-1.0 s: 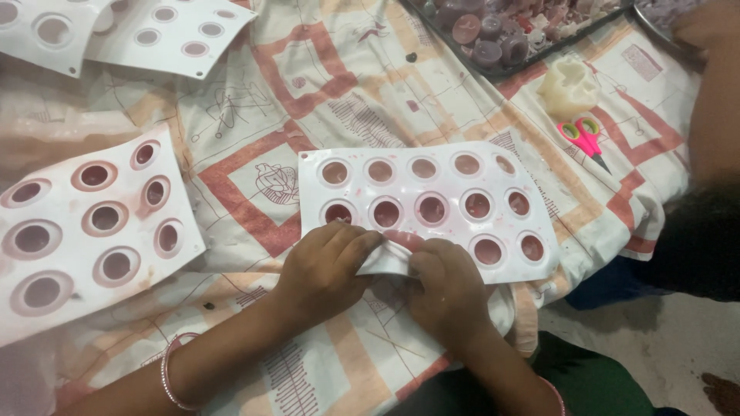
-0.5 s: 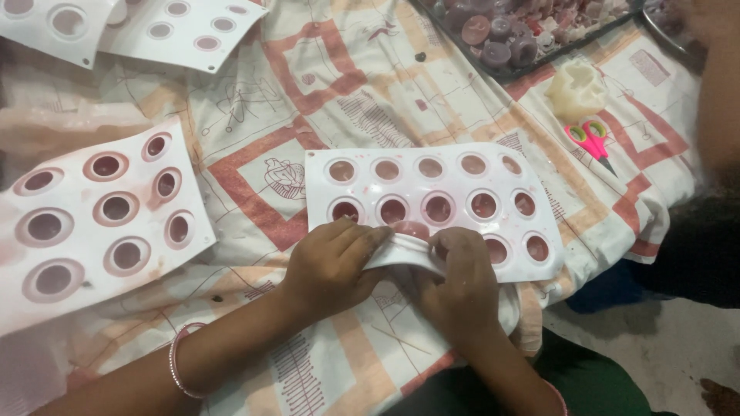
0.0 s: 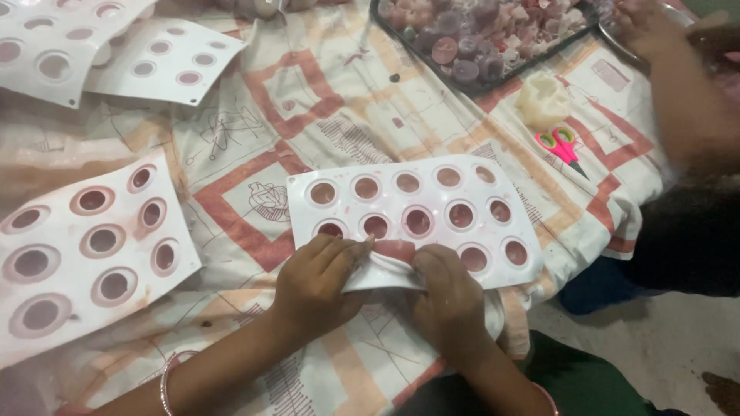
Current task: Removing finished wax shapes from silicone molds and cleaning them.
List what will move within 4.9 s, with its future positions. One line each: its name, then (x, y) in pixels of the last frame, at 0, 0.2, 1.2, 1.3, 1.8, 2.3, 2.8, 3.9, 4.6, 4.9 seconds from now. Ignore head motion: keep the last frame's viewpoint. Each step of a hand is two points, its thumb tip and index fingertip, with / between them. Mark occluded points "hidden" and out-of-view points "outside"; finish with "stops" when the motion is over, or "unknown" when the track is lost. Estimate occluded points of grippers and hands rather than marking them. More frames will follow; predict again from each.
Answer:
round pink wax piece: (393, 250) (394, 254) (388, 225) (392, 226) (488, 188) (493, 208) (479, 189) hidden hidden hidden
left hand: (378, 294)/(369, 241) (367, 288)/(366, 248) (394, 333)/(382, 279) (394, 333)/(383, 280) (383, 312)/(374, 275) (380, 310)/(374, 277) (377, 305)/(369, 273) (379, 281)/(363, 271) (402, 300)/(402, 240) (391, 284)/(401, 242)
right hand: (415, 282)/(419, 256) (420, 284)/(416, 258) (386, 248)/(405, 200) (384, 244)/(401, 202) (521, 169)/(465, 187) (511, 189)/(471, 206) (472, 184)/(470, 193) (405, 329)/(413, 291) (431, 290)/(427, 264) (433, 300)/(439, 256)

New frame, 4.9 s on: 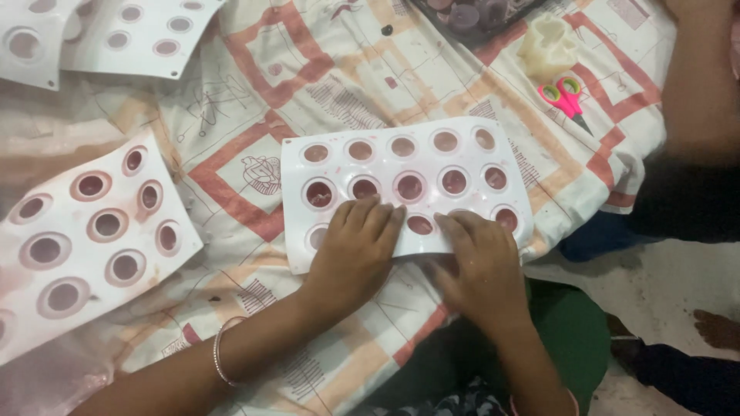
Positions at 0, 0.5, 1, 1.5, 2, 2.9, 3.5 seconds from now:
left hand: (388, 247)/(399, 206) (389, 242)/(386, 218) (395, 240)/(382, 219) (389, 241)/(387, 215) (388, 238)/(398, 205) (387, 232)/(398, 205) (386, 262)/(397, 215)
right hand: (430, 262)/(437, 220) (428, 248)/(447, 217) (427, 255)/(447, 217) (438, 255)/(448, 221) (455, 250)/(440, 211) (488, 237)/(495, 220) (399, 286)/(421, 286)

